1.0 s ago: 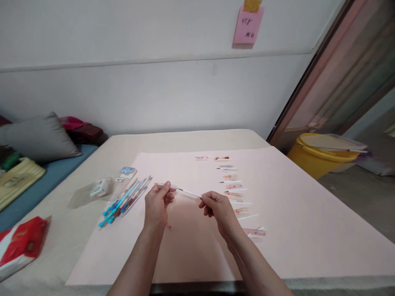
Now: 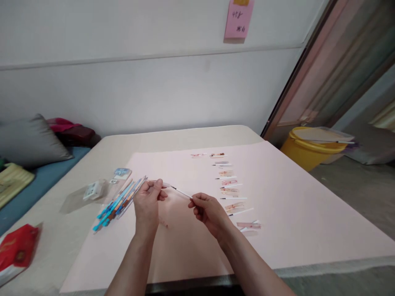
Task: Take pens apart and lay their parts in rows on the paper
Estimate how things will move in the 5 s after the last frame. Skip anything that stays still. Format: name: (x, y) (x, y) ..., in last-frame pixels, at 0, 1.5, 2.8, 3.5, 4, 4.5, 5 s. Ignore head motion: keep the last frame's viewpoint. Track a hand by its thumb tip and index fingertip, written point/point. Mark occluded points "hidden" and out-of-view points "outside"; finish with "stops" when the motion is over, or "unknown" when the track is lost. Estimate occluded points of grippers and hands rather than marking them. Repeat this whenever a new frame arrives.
white pen refill: (183, 194) (184, 197) (193, 193) (195, 180) (193, 160) (195, 161) (190, 157)
translucent pink pen barrel: (159, 183) (167, 191) (176, 195) (171, 188) (163, 185) stops
left hand: (160, 181)/(162, 185) (174, 187)/(174, 191) (189, 194)/(188, 196) (177, 188)/(176, 186) (164, 185)/(165, 181) stops
right hand: (193, 198)/(194, 201) (193, 202)/(192, 206) (202, 200)/(199, 201) (200, 185)/(198, 187) (196, 163)/(198, 161) (199, 162)/(200, 159) (196, 160)/(194, 161)

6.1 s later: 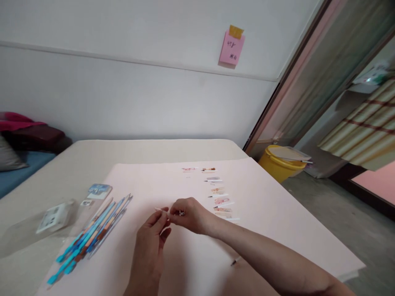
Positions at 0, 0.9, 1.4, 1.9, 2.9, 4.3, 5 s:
white pen refill: (181, 213) (188, 176) (189, 177) (188, 181) (191, 178) stops
translucent pink pen barrel: (165, 213) (190, 171) (190, 172) (187, 178) (190, 181) stops
left hand: (168, 212)/(165, 208) (166, 214)/(163, 207) (164, 214)/(161, 207) (165, 214)/(161, 207) (146, 213)/(143, 209) (147, 213)/(144, 208) (178, 227)/(174, 229)
right hand: (170, 216)/(171, 220) (192, 176)/(194, 173) (193, 178)/(194, 175) (194, 180)/(193, 181) (148, 263)/(148, 256) (190, 204)/(190, 201) (175, 261)/(174, 258)

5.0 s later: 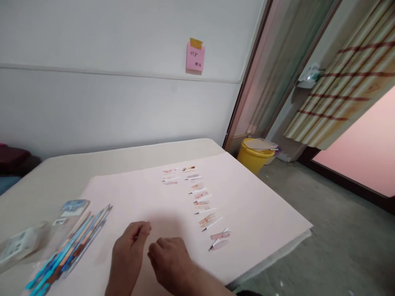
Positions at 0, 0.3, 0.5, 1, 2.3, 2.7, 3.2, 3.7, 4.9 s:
peach pen barrel: hidden hidden hidden hidden hidden (95, 226) (159, 211) (140, 227) (146, 227)
left hand: (151, 224)/(150, 228) (168, 230)/(168, 240) (165, 228)/(166, 237) (164, 232)/(165, 242) (83, 242)/(81, 245) (88, 241)/(85, 245) (170, 233)/(171, 236) (138, 220)/(141, 220) (143, 223)/(144, 222)
right hand: (153, 257)/(152, 254) (150, 266)/(144, 251) (149, 267)/(142, 252) (151, 269)/(144, 258) (158, 259)/(159, 262) (157, 260)/(158, 262) (164, 223)/(162, 234) (154, 236)/(150, 248) (154, 238)/(157, 249)

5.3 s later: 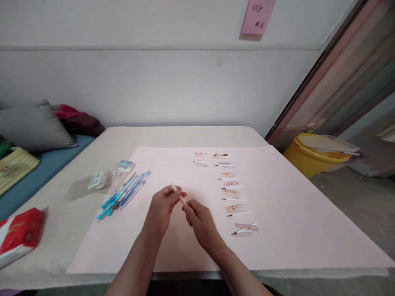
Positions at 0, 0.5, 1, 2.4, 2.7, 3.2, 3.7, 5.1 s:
peach pen barrel: (178, 194) (176, 187) (159, 182) (175, 186) (171, 185) (170, 183) (169, 183) (185, 192)
white pen refill: hidden hidden (175, 197) (190, 193) (190, 192) (192, 191) (191, 191) (193, 199)
left hand: (180, 191)/(180, 190) (177, 190)/(180, 187) (160, 183)/(160, 181) (176, 187)/(178, 188) (173, 185)/(174, 183) (171, 184)/(172, 180) (170, 183)/(170, 178) (190, 192)/(190, 198)
right hand: (186, 205)/(187, 215) (187, 205)/(189, 216) (184, 208)/(186, 218) (198, 193)/(195, 190) (201, 192)/(198, 190) (203, 191)/(200, 190) (202, 191)/(199, 190) (197, 195)/(193, 204)

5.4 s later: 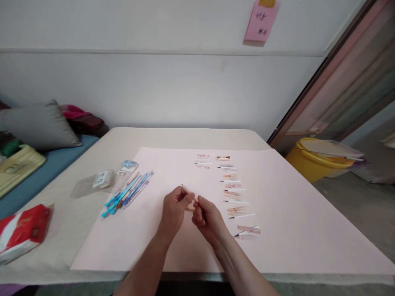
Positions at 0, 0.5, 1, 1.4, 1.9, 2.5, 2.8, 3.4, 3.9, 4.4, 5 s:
peach pen barrel: (188, 193) (184, 189) (175, 184) (170, 182) (169, 182) (177, 187) (175, 187) (181, 189) (172, 184) (160, 180) (158, 181)
white pen refill: (196, 201) (193, 197) (191, 195) (192, 193) (189, 194) (189, 198) (186, 200) (189, 201) (184, 200) (180, 198) (180, 198)
left hand: (194, 194)/(193, 199) (186, 189)/(189, 191) (176, 184)/(178, 181) (171, 182)/(171, 178) (172, 182)/(173, 179) (179, 186)/(178, 183) (177, 184)/(179, 185) (182, 187)/(186, 188) (172, 182)/(176, 181) (160, 177)/(163, 176) (156, 179)/(157, 177)
right hand: (200, 195)/(196, 205) (200, 195)/(195, 204) (201, 193)/(197, 203) (202, 193)/(200, 202) (198, 196)/(197, 203) (194, 201)/(190, 198) (191, 204)/(190, 207) (191, 203)/(190, 208) (188, 204)/(189, 210) stops

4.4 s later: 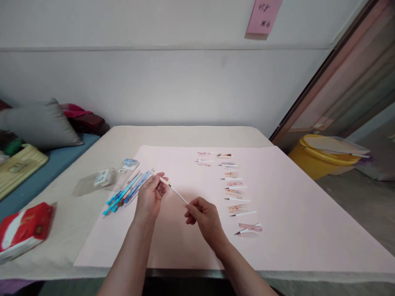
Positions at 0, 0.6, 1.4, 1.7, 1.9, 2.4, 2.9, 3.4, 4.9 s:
peach pen barrel: (160, 178) (158, 179) (158, 180) (160, 178) (159, 177) (159, 176) (159, 177) (177, 185) (185, 189)
white pen refill: (180, 197) (180, 196) (179, 194) (178, 197) (179, 197) (182, 194) (181, 196) (189, 197) hidden
left hand: (160, 175)/(163, 174) (156, 177)/(157, 175) (159, 180)/(159, 175) (159, 177)/(155, 168) (160, 176)/(153, 165) (160, 176)/(157, 171) (161, 176)/(159, 176) (176, 183)/(176, 181) (187, 189)/(189, 184)
right hand: (188, 204)/(189, 210) (189, 204)/(191, 209) (189, 205)/(190, 209) (188, 206)/(190, 211) (189, 206)/(190, 210) (191, 203)/(193, 208) (190, 204)/(193, 208) (193, 201)/(191, 199) (193, 197)/(191, 206)

